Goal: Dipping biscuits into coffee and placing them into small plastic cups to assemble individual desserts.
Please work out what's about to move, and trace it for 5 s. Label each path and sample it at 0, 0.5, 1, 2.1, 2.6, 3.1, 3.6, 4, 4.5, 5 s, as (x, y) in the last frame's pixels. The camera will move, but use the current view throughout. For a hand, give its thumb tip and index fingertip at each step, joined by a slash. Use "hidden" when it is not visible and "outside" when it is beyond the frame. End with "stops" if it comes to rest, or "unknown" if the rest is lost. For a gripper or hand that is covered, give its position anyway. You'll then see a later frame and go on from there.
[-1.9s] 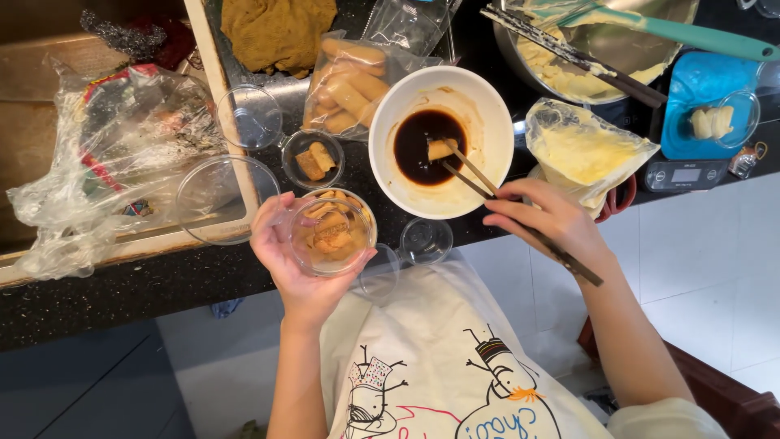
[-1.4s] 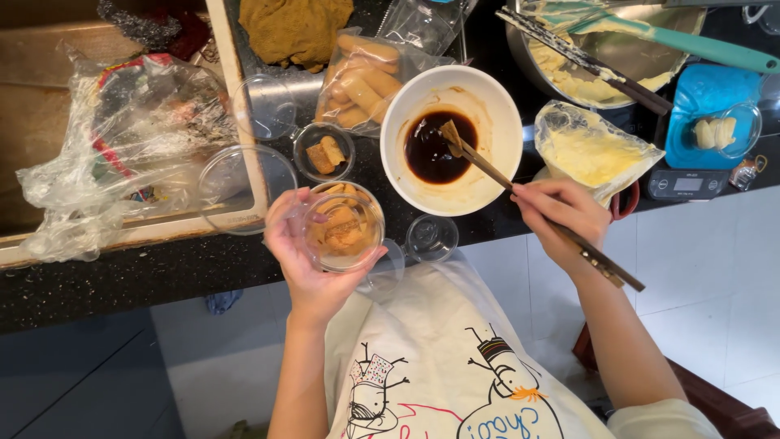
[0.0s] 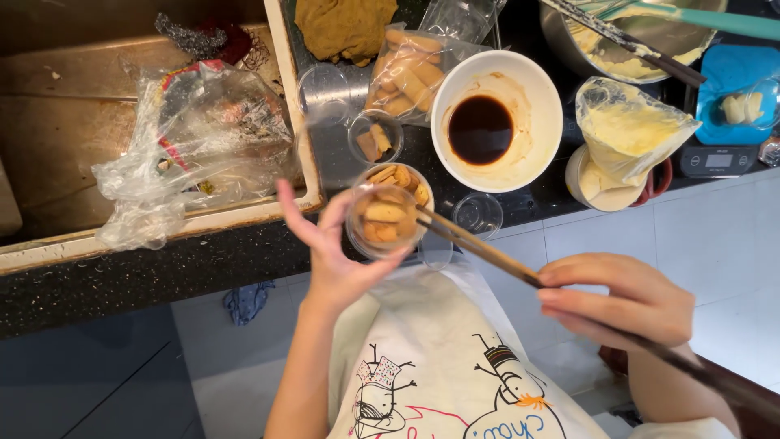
pair of wooden chopsticks: (585, 311) (605, 261) (602, 259) (643, 249) (657, 240) (647, 244) (635, 238) (512, 265) (489, 291) (487, 287)
clear plastic cup with hinged lid: (384, 221) (292, 169) (318, 146) (330, 148) stops
clear plastic cup with hinged lid: (477, 216) (477, 216) (477, 216) (477, 216) (477, 216) (477, 216) (442, 270) (351, 317) (294, 278) (298, 262)
ladyfinger biscuit piece: (384, 212) (298, 160) (322, 138) (333, 144) stops
left hand: (408, 248)/(325, 186) (317, 188)/(221, 140) (340, 170)/(267, 112) (294, 275)/(286, 252) (325, 315)/(286, 291) (465, 256)/(406, 238) (457, 262)/(414, 248) (384, 286)/(329, 294) (342, 259)/(286, 257) (337, 253)/(289, 244)
right hand: (546, 305)/(550, 286) (572, 241)/(579, 230) (571, 234)/(577, 226) (615, 226)/(619, 217) (624, 222)/(626, 212) (614, 229)/(612, 216) (604, 225)/(602, 216) (476, 269)/(475, 256) (460, 288)/(440, 271) (455, 280)/(455, 258)

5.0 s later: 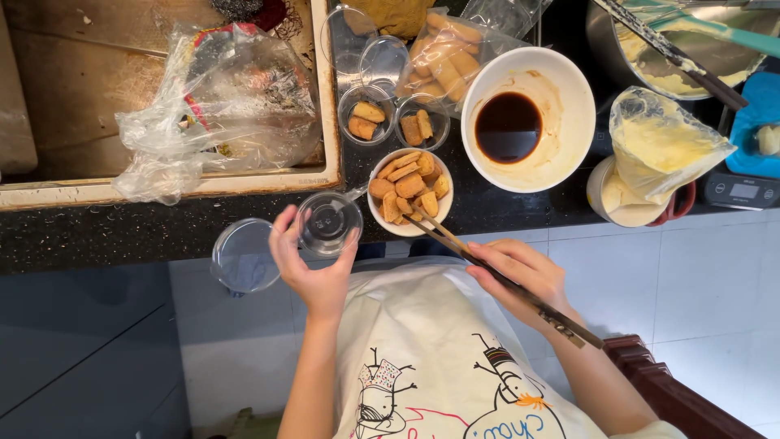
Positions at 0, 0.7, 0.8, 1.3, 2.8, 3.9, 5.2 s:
pair of wooden chopsticks: (503, 278) (504, 275) (505, 275) (495, 272) (582, 215) (619, 208) (484, 250)
clear plastic cup with hinged lid: (328, 223) (327, 225) (327, 225) (331, 223) (404, 211) (403, 220) (426, 278)
ladyfinger biscuit piece: hidden hidden hidden (404, 205) (496, 130) (519, 124) (418, 260)
left hand: (352, 229)/(306, 214) (354, 232)/(306, 213) (352, 233)/(300, 213) (357, 232)/(311, 222) (401, 229)/(344, 211) (410, 237)/(357, 207) (444, 277)/(395, 236)
right hand: (470, 268)/(474, 245) (473, 263)/(476, 238) (474, 263)/(478, 237) (466, 264)/(468, 246) (547, 216)/(554, 198) (599, 186)/(602, 172) (466, 259)/(465, 247)

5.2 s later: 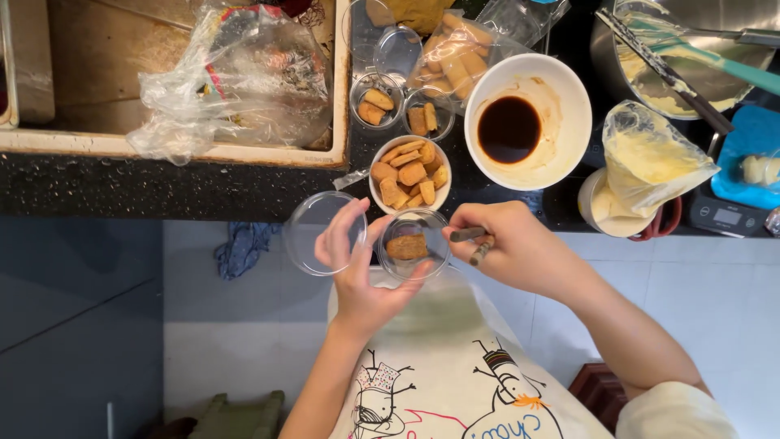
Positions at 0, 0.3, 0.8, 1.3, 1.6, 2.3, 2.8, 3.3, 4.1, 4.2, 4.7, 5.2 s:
pair of wooden chopsticks: (472, 240) (502, 240) (539, 259) (489, 270) (604, 249) (480, 255) (447, 268) (545, 273) (580, 201) (572, 202) (605, 201) (629, 261)
clear plastic cup with hinged lid: (413, 245) (444, 247) (464, 258) (415, 267) (369, 242) (345, 207) (353, 203) (388, 199) (434, 179) (436, 179) (430, 186) (428, 211)
ladyfinger biscuit piece: (407, 248) (442, 249) (454, 260) (408, 271) (361, 245) (340, 215) (348, 211) (378, 208) (422, 189) (423, 188) (421, 194) (417, 214)
ladyfinger biscuit piece: hidden hidden hidden hidden hidden (397, 189) (401, 194) (497, 173) (505, 143) (500, 141) (531, 132) (492, 184)
left hand: (431, 263)/(387, 218) (352, 255)/(328, 233) (366, 253)/(343, 252) (446, 285)/(416, 235) (394, 254)/(353, 214) (376, 219)/(321, 176) (383, 219)/(332, 172) (415, 213)/(373, 163) (455, 196)/(411, 146) (458, 195)/(412, 145) (452, 200)/(413, 150) (449, 228)/(415, 172)
right hand: (454, 248)/(454, 237) (476, 244)/(483, 242) (496, 253)/(505, 256) (451, 263)/(454, 266) (594, 223)/(535, 218) (489, 243)/(457, 237) (426, 266)/(431, 248) (549, 262)/(557, 254) (582, 186)/(565, 186) (576, 183)/(560, 181) (625, 188)/(651, 169) (669, 257)/(712, 237)

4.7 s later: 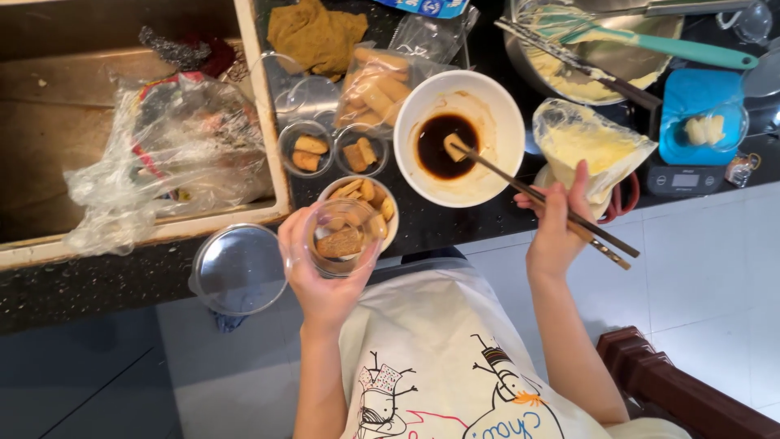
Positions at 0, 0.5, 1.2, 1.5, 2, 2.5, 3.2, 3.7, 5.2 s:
pair of wooden chopsticks: (542, 201) (563, 268) (506, 317) (517, 303) (475, 280) (535, 282) (517, 278) (533, 275) outside
clear plastic cup with hinged lid: (342, 237) (362, 255) (373, 265) (362, 264) (333, 266) (296, 244) (314, 246) (324, 236) (324, 236)
ladyfinger biscuit piece: (340, 243) (354, 258) (363, 272) (354, 273) (328, 277) (298, 255) (311, 253) (323, 241) (323, 241)
ladyfinger biscuit piece: (455, 148) (424, 210) (354, 255) (349, 253) (321, 255) (295, 234) (314, 236) (326, 226) (326, 226)
left hand: (375, 240)/(318, 204) (376, 270)/(325, 225) (377, 292)/(331, 240) (367, 288)/(322, 242) (339, 283)/(284, 248) (319, 262)/(246, 231) (318, 262)/(247, 249) (321, 280)/(228, 266) (738, 282)/(763, 267)
right hand: (556, 187)/(580, 162) (598, 259)/(633, 233) (505, 303)/(516, 292) (526, 297)/(528, 267) (456, 266)/(448, 261) (550, 266)/(513, 267) (526, 258)/(497, 262) (542, 254)/(512, 260) outside

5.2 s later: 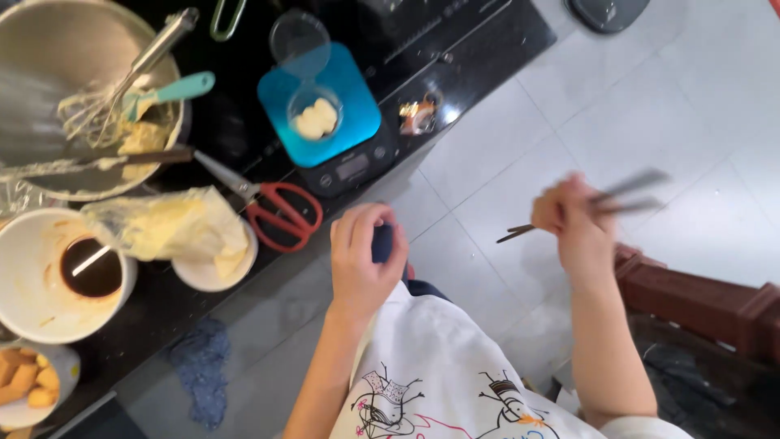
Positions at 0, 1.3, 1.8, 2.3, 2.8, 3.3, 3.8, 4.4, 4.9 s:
pair of wooden chopsticks: (583, 211) outside outside (427, 148) (381, 247) (369, 276) (377, 288) (381, 300) (363, 273)
clear plastic cup with hinged lid: hidden (421, 42) (460, 106) (341, 352) (264, 338) (253, 293) (255, 273) stops
clear plastic cup with hinged lid: hidden outside outside (373, 173) (338, 260) (324, 278) (325, 288) (328, 307) (271, 335)
clear plastic cup with hinged lid: hidden outside outside (394, 191) (341, 285) (313, 298) (326, 287) (332, 296) (316, 267)
left hand: (400, 231)/(390, 213) (446, 56)/(436, 65) (496, 130)/(478, 128) (389, 341)/(367, 355) (298, 327)/(290, 333) (284, 293)/(273, 296) (285, 280)/(258, 277) (322, 336)/(285, 295) (296, 353)/(231, 322)
right hand: (582, 174)/(566, 218) (429, 17)/outside outside (406, 168)/(399, 159) (366, 256)/(356, 252) (349, 277)/(338, 273) (354, 296)/(341, 291) (368, 311)/(346, 309) (348, 283)/(313, 274)

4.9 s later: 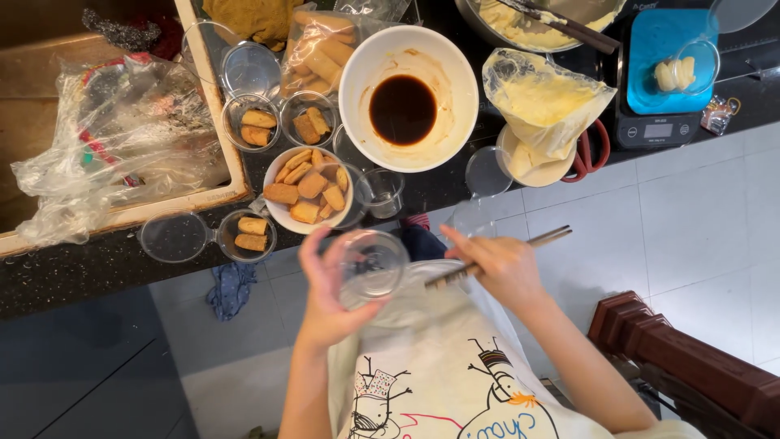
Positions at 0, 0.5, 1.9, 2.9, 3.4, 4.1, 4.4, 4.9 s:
pair of wooden chopsticks: (500, 257) (474, 229) (569, 268) (408, 218) (511, 146) (491, 152) (456, 174) (472, 167)
clear plastic cup with hinged lid: (369, 266) (312, 259) (273, 258) (265, 242) (276, 227) (291, 219) stops
clear plastic cup with hinged lid: (469, 223) (450, 197) (421, 184) stops
ladyfinger biscuit piece: hidden hidden hidden (301, 182) (397, 117) (391, 113) (390, 111) (401, 101)
left hand: (386, 302)/(333, 227) (337, 288)/(247, 234) (302, 280)/(207, 244) (301, 260)/(189, 237) (312, 246)/(199, 217) (324, 241)/(216, 206) stops
right hand: (462, 256)/(443, 227) (439, 226)/(422, 207) (593, 273)/(534, 224) (399, 257)/(386, 225) (532, 134)/(515, 126) (477, 150)/(474, 140) (432, 186)/(440, 169) (458, 168)/(450, 152)

